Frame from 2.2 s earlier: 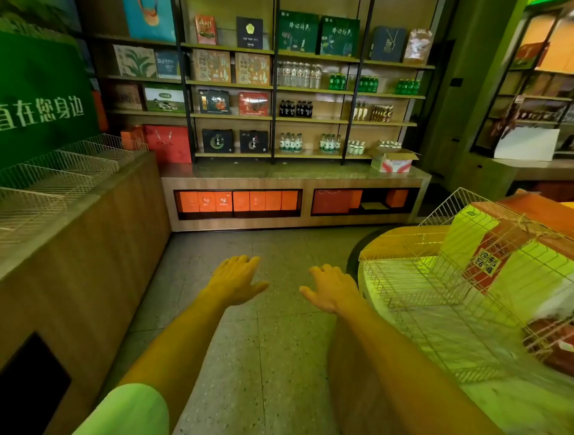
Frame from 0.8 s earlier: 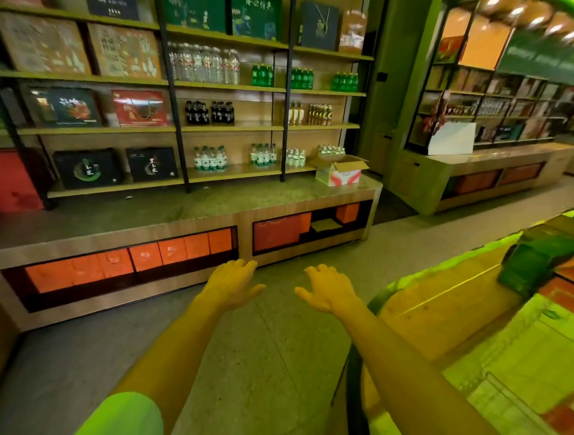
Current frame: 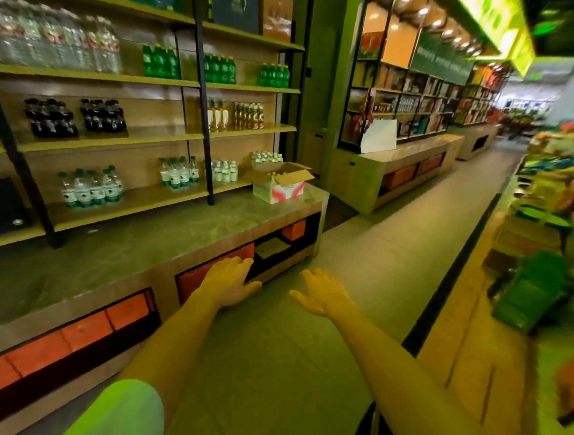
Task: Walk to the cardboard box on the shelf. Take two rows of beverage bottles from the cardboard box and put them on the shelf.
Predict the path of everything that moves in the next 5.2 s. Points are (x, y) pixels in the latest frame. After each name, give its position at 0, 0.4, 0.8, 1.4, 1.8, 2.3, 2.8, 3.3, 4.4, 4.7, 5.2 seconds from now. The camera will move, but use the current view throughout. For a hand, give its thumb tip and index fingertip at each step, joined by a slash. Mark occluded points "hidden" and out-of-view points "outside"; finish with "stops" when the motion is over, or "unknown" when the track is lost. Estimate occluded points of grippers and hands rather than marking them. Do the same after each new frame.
left hand: (262, 283)/(251, 261) (280, 236)/(273, 225) (301, 203)/(294, 196) (316, 180)/(311, 177) (312, 165)/(309, 162) (298, 159)/(293, 157) (288, 153)/(282, 152) (280, 163)/(271, 164) (271, 187)/(266, 185) (271, 185)/(268, 184) (272, 180)/(270, 178)
right hand: (292, 292)/(304, 277) (301, 238)/(311, 232) (317, 205)/(324, 203) (325, 183)/(331, 182) (320, 168)/(324, 167) (304, 157)/(307, 157) (293, 154)/(292, 153) (288, 162)/(286, 160) (283, 184)/(281, 183) (282, 181)/(280, 180) (283, 177)/(281, 176)

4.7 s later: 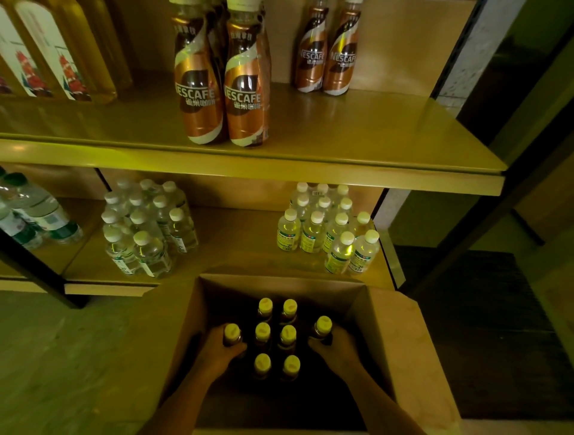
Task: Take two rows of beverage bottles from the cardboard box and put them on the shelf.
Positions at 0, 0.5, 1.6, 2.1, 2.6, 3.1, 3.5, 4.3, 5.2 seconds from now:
brown Nescafe coffee bottle: (232, 341) (234, 336) (325, 98) (324, 98) (319, 97) (314, 76) (317, 60) stops
brown Nescafe coffee bottle: (321, 334) (321, 332) (397, 73) (369, 97) (364, 97) (351, 77) (351, 64) stops
left hand: (243, 351)/(241, 335) (246, 346)/(241, 336) (368, 46)/(367, 25) (352, 69)/(342, 42) (341, 109)/(318, 86) (330, 87)/(315, 66) (349, 101)/(311, 60) (280, 301)/(263, 248) (269, 385)/(262, 370)
right hand: (309, 343)/(313, 326) (309, 341)/(313, 328) (402, 29)/(405, 48) (369, 89)/(378, 73) (354, 112)/(374, 84) (344, 93)/(359, 66) (355, 89)/(372, 60) (318, 295)/(332, 257) (285, 379)/(291, 373)

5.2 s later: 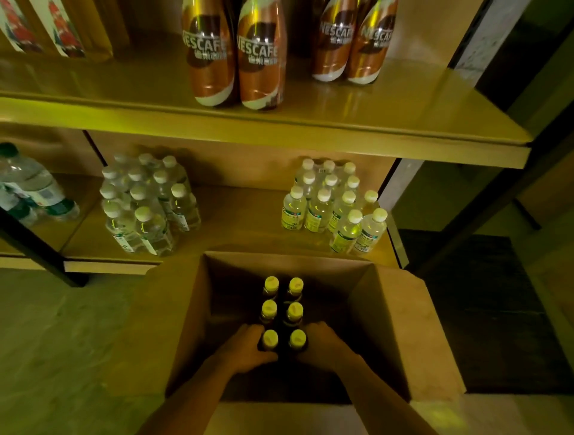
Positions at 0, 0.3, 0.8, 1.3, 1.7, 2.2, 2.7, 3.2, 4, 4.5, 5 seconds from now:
brown Nescafe coffee bottle: (269, 344) (275, 336) (287, 274) (344, 135) (356, 51) (344, 56) (337, 49) (333, 50) (332, 39) stops
brown Nescafe coffee bottle: (297, 344) (295, 333) (334, 275) (427, 143) (440, 55) (406, 55) (385, 46) (376, 47) (375, 39) stops
left hand: (276, 358)/(269, 345) (280, 351)/(277, 340) (299, 278)/(301, 267) (384, 99)/(369, 86) outside (386, 5)/outside outside outside (383, 111)/(357, 49) (360, 200)/(336, 148) (291, 296)/(274, 265)
right hand: (292, 352)/(298, 348) (291, 348)/(301, 342) (320, 285)/(330, 266) (402, 144)/(414, 139) (436, 55)/(442, 50) (409, 44)/(414, 30) (394, 30)/(395, 15) (386, 25)/(389, 16) (421, 92)/(437, 41) (386, 191)/(407, 145) (320, 296)/(335, 259)

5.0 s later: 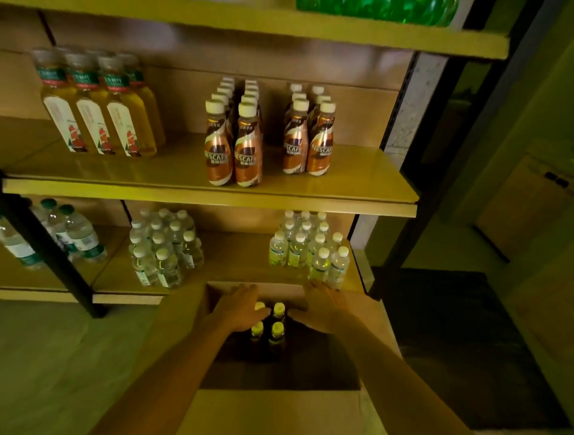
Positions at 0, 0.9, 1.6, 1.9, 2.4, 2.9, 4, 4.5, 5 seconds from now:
brown Nescafe coffee bottle: (257, 335) (256, 337) (258, 307) (269, 262) (288, 179) (289, 160) (293, 153) (295, 141) (295, 141)
brown Nescafe coffee bottle: (277, 336) (278, 337) (282, 309) (296, 263) (323, 189) (324, 161) (320, 153) (322, 144) (322, 144)
left hand: (269, 310)/(258, 289) (260, 346)/(257, 335) (267, 310)/(265, 294) (282, 261)/(281, 244) (305, 168)/(301, 155) (306, 140)/(295, 136) (315, 138)/(294, 132) (311, 213)/(299, 159) (301, 240)/(290, 201)
right hand: (289, 309)/(302, 284) (269, 346)/(274, 337) (276, 315)/(279, 298) (297, 264)/(302, 256) (316, 192)/(321, 180) (321, 158)/(327, 153) (318, 147)/(321, 142) (322, 191)/(342, 156) (314, 228)/(330, 193)

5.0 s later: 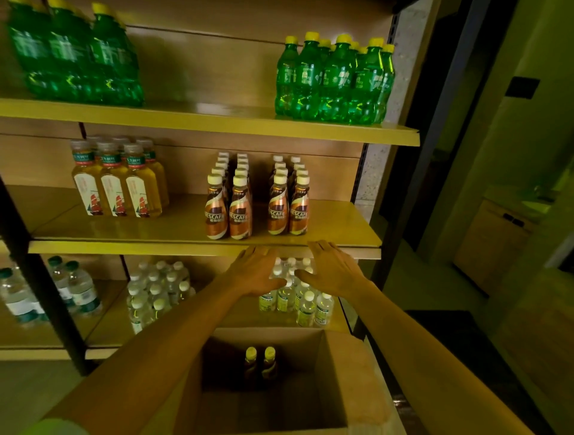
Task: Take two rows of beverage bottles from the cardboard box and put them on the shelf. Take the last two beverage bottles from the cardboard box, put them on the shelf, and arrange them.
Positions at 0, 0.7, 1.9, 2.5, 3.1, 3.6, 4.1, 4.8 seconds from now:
brown Nescafe coffee bottle: (250, 362) (250, 362) (253, 356) (262, 303) (276, 220) (275, 219) (276, 213) (277, 213)
brown Nescafe coffee bottle: (269, 362) (269, 362) (270, 354) (285, 302) (303, 223) (301, 218) (301, 212) (301, 212)
left hand: (285, 282)/(276, 250) (258, 363)/(248, 339) (262, 359)/(254, 355) (272, 298)/(268, 293) (291, 212)/(278, 210) (288, 206)/(278, 203) (289, 201)/(280, 197) (293, 204)/(282, 196)
right hand: (295, 271)/(307, 242) (270, 357)/(279, 330) (263, 360)/(274, 360) (277, 303)/(286, 295) (300, 217)/(304, 215) (296, 214)/(301, 213) (294, 208)/(297, 205) (294, 210)/(302, 210)

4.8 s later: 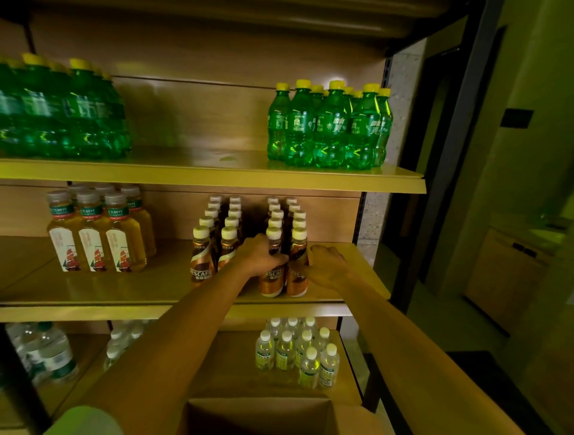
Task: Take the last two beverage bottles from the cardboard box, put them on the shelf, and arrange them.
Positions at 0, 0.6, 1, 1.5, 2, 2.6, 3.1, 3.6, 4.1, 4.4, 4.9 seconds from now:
left hand: (289, 257)/(277, 246) (287, 291)/(271, 253) (277, 292)/(258, 257) (259, 278)/(243, 253) (265, 279)/(250, 255) (264, 280)/(251, 253) (268, 273)/(253, 251) (274, 263)/(264, 241) (274, 262)/(268, 238) (274, 262)/(266, 242) (273, 260)/(262, 243)

